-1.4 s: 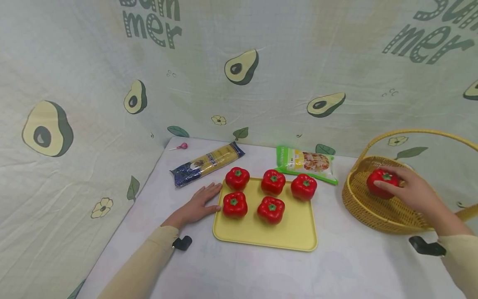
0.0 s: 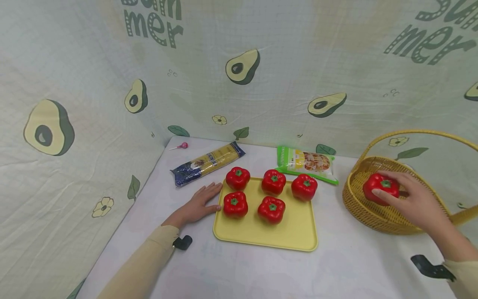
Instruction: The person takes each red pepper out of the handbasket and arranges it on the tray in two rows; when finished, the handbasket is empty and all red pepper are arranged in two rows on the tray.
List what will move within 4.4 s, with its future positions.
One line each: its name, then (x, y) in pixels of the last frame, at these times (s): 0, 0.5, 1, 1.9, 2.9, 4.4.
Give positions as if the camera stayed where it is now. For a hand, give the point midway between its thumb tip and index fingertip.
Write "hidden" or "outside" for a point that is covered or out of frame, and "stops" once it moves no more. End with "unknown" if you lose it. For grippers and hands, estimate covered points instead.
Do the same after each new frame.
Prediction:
red bell pepper: (381, 189) (375, 192) (362, 197) (341, 208) (316, 213) (303, 214)
right hand: (383, 185) (376, 190) (363, 195) (342, 204) (316, 210) (303, 212)

